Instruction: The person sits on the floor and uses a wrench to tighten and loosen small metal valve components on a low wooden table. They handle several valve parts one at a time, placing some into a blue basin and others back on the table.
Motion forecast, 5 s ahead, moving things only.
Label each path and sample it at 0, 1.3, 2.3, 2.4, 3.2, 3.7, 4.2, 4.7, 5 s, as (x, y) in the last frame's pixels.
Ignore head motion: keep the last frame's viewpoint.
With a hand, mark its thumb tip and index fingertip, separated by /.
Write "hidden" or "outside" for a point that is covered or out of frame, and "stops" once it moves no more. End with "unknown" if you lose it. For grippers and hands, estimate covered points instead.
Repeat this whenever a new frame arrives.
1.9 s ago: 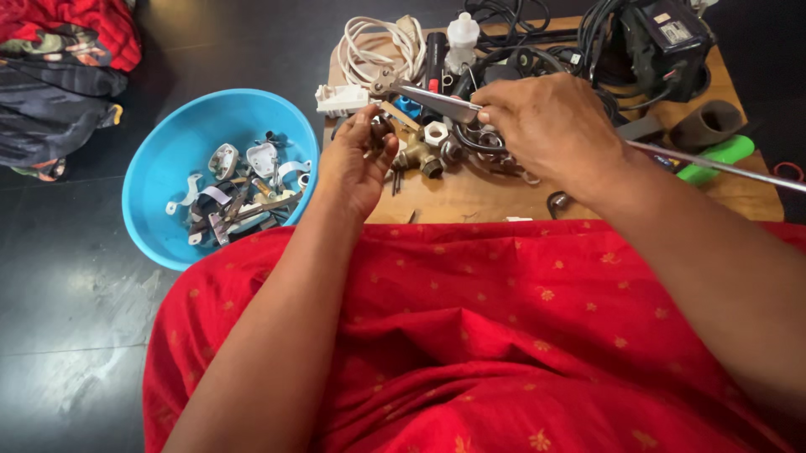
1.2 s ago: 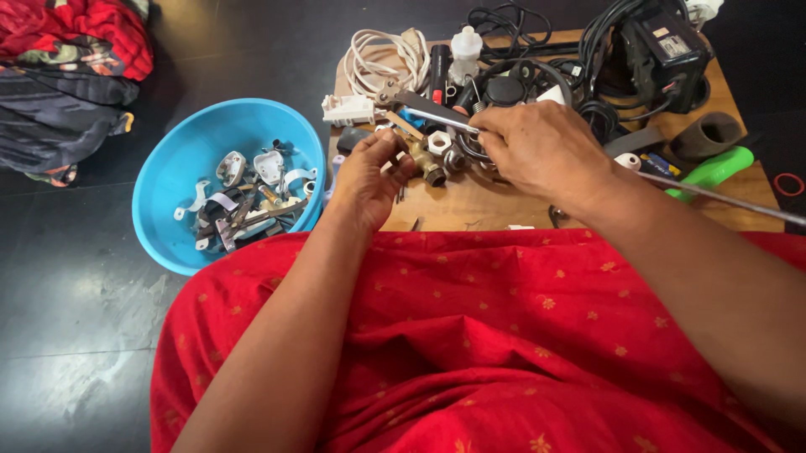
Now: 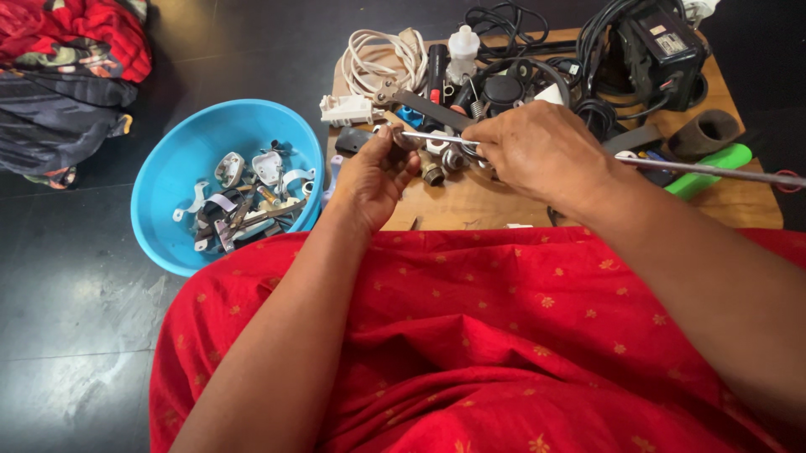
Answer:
small dark round valve part: (399, 138) (413, 161) (412, 154) (412, 154) (413, 154) (410, 158) (405, 166) stops
left hand: (383, 127)/(398, 130) (413, 150)/(425, 142) (416, 148)/(422, 136) (417, 148)/(422, 137) (416, 147)/(419, 137) (409, 146)/(413, 138) (400, 154)/(410, 155) (409, 160)/(417, 150) (401, 155)/(415, 151)
right hand: (483, 150)/(464, 137) (500, 158)/(477, 153) stops

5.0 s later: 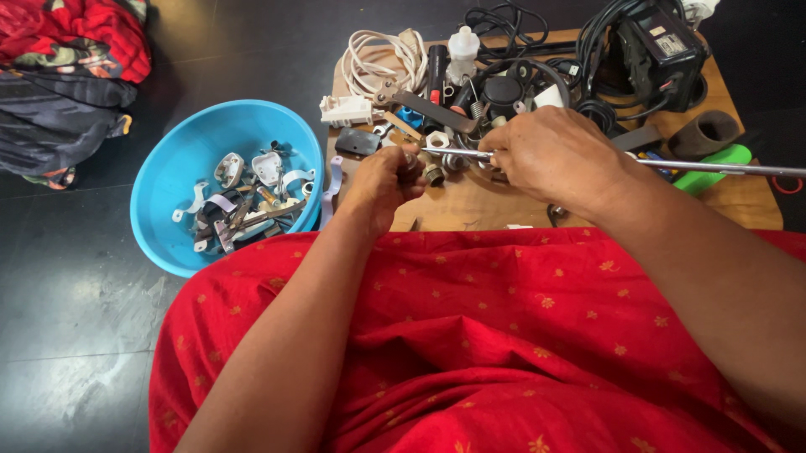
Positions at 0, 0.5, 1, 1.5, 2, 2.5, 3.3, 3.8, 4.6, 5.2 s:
long steel screwdriver: (615, 161) (615, 161) (616, 162) (617, 156) (619, 184) (620, 203) (608, 184) (565, 173) (589, 165) (609, 166)
small dark round valve part: (409, 167) (410, 170) (414, 160) (410, 154) (409, 154) (400, 159) (389, 167) (382, 152) (392, 178) (387, 173)
left hand: (401, 155)/(415, 151) (407, 156)/(419, 155) (409, 150)/(420, 138) (412, 150)/(413, 131) (413, 160)/(412, 135) (439, 176)/(444, 152) (373, 134)/(390, 144) (362, 118)/(374, 142) (384, 140)/(390, 159) (381, 140)/(383, 159)
right hand: (500, 155)/(481, 152) (498, 155)/(477, 151) (505, 158)/(480, 155) (500, 163)/(488, 163) (492, 166)/(484, 173) (468, 194)/(465, 197) (485, 169)/(468, 157) (477, 163)/(462, 148) (481, 179)/(460, 174) (472, 192)/(455, 171)

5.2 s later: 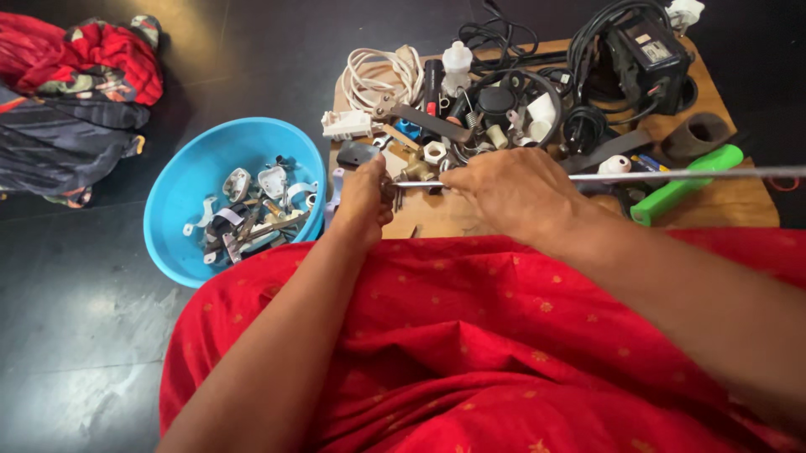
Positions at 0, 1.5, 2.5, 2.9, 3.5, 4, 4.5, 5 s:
long steel screwdriver: (600, 177) (590, 170) (557, 166) (556, 169) (571, 186) (554, 183) (570, 185) (571, 212)
left hand: (381, 158)/(383, 175) (381, 149)/(401, 182) (378, 157)/(384, 182) (381, 158)/(389, 186) (394, 150)/(402, 172) (381, 151)/(389, 161) (392, 160)/(400, 173) (397, 162)/(406, 175)
right hand: (468, 206)/(452, 186) (468, 178)/(456, 168) (458, 184)/(452, 173) (464, 190)/(454, 175) (475, 185)/(470, 168) (474, 183)/(470, 174) (477, 196)/(480, 190) (469, 200)/(467, 192)

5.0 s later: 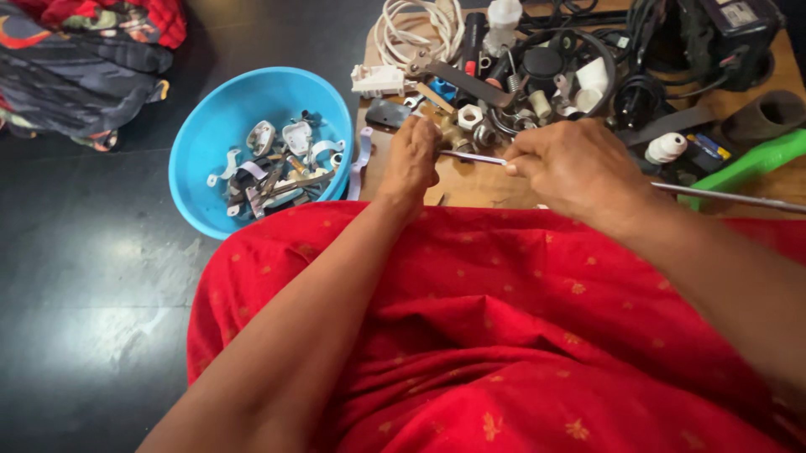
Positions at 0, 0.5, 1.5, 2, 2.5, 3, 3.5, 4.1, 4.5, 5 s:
long steel screwdriver: (625, 180) (643, 136) (667, 151) (657, 140) (638, 138) (647, 132) (689, 116) (697, 115) (688, 121) (609, 138)
small dark round valve part: (432, 148) (368, 150) (268, 152) stops
brass tap: (451, 136) (451, 136) (437, 162) (484, 117) (523, 134) (461, 124) (422, 141) (410, 147) stops
small chrome valve fitting: (485, 136) (485, 136) (485, 136) (485, 136) (485, 136) (485, 136) (485, 136) (479, 138) (475, 139) (481, 119)
left hand: (429, 118)/(438, 134) (297, 113)/(296, 109) (428, 177)/(408, 169) (454, 146)/(450, 134) (493, 176)/(502, 137) (440, 75)/(474, 118) (440, 131)/(414, 137) (467, 172)/(497, 119) (480, 144)/(466, 118) (448, 99)/(488, 113)
right hand: (509, 161)/(507, 153) (566, 120)/(572, 121) (583, 135)/(581, 127) (560, 110)/(559, 110) (549, 112)/(540, 109) (568, 101)/(545, 72) (611, 78)/(614, 74) (607, 80)/(597, 67) (603, 86)/(594, 71) (525, 111)/(535, 106)

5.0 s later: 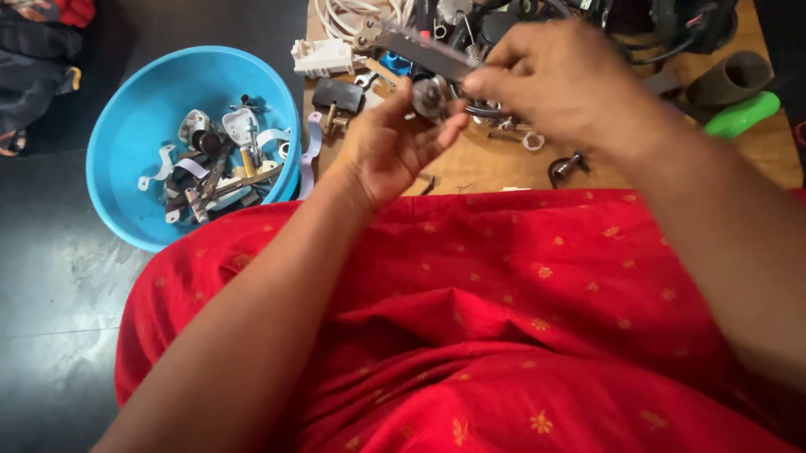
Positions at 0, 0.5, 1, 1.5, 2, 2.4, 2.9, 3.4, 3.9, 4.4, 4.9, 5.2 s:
long steel screwdriver: (560, 111) (537, 155) (602, 60) hidden hidden hidden hidden hidden (658, 72) (609, 77) (611, 72) (605, 78)
small chrome valve fitting: (431, 97) (442, 128) (409, 134) (415, 143) (417, 147) (419, 149) stops
black cylindrical tap knob: hidden hidden hidden hidden hidden (537, 111) (535, 121) (532, 131) (384, 55) (390, 81) (409, 82) (391, 70)
looped black hose: (510, 55) (510, 55) (510, 55) (510, 55) (501, 72) (497, 63) (484, 66) stops
left hand: (401, 79)/(443, 92) (419, 110)/(450, 116) (413, 135)/(411, 135) (422, 147)/(416, 128) (480, 138)/(484, 112) (442, 138)/(450, 107) (530, 139)/(548, 101) (533, 136)/(536, 121) (362, 43)/(407, 43) (402, 83)/(399, 29) (420, 97)/(420, 57) (364, 46)/(382, 46)
right hand: (475, 87)/(487, 82) (446, 131)/(456, 118) (509, 40)/(534, 44) (625, 37)/(647, 47) (653, 38)/(667, 54) (653, 38)/(663, 58) (656, 38)/(661, 61) (660, 37)/(656, 67) (573, 35)/(558, 51) (539, 67)/(524, 47) (515, 83)/(502, 69) (504, 84)/(491, 64)

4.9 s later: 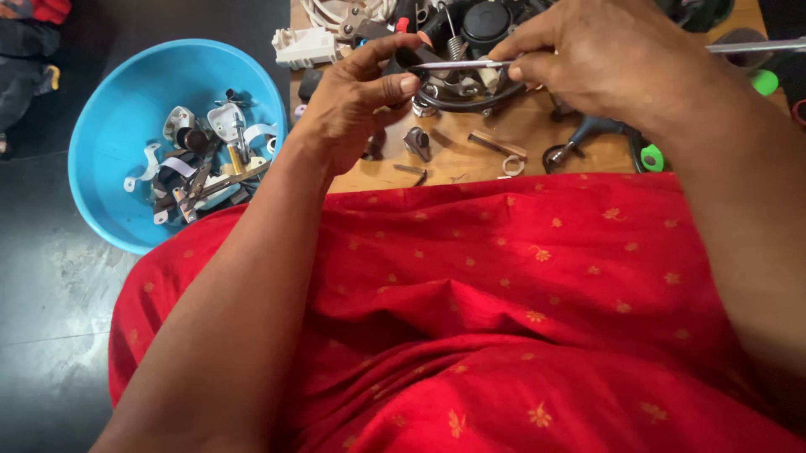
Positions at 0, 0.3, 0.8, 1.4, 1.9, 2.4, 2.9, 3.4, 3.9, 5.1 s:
long steel screwdriver: (611, 54) (605, 60) (603, 58) (608, 110) (611, 92) (630, 48) (619, 86) (610, 114) (612, 103) (623, 95)
black cylindrical tap knob: (403, 70) (385, 59) (379, 65) (383, 90) (383, 89) (387, 96) (390, 102) (393, 110) (395, 115) (388, 114)
left hand: (414, 86)/(414, 45) (355, 34)/(374, 34) (349, 37)/(373, 42) (368, 50)/(383, 64) (367, 50)/(384, 67) (386, 60)/(391, 74) (392, 68)/(393, 86) (398, 75)/(398, 87) (406, 77)/(408, 96) (388, 68)/(399, 91)
right hand: (512, 69)/(498, 54) (501, 69)/(487, 50) (491, 66)/(477, 48) (472, 109)/(487, 90) (465, 90)/(489, 76) (490, 71)/(483, 70) (476, 91)/(485, 79) (483, 105)/(492, 83) (468, 105)/(493, 110) (499, 95)/(501, 82)

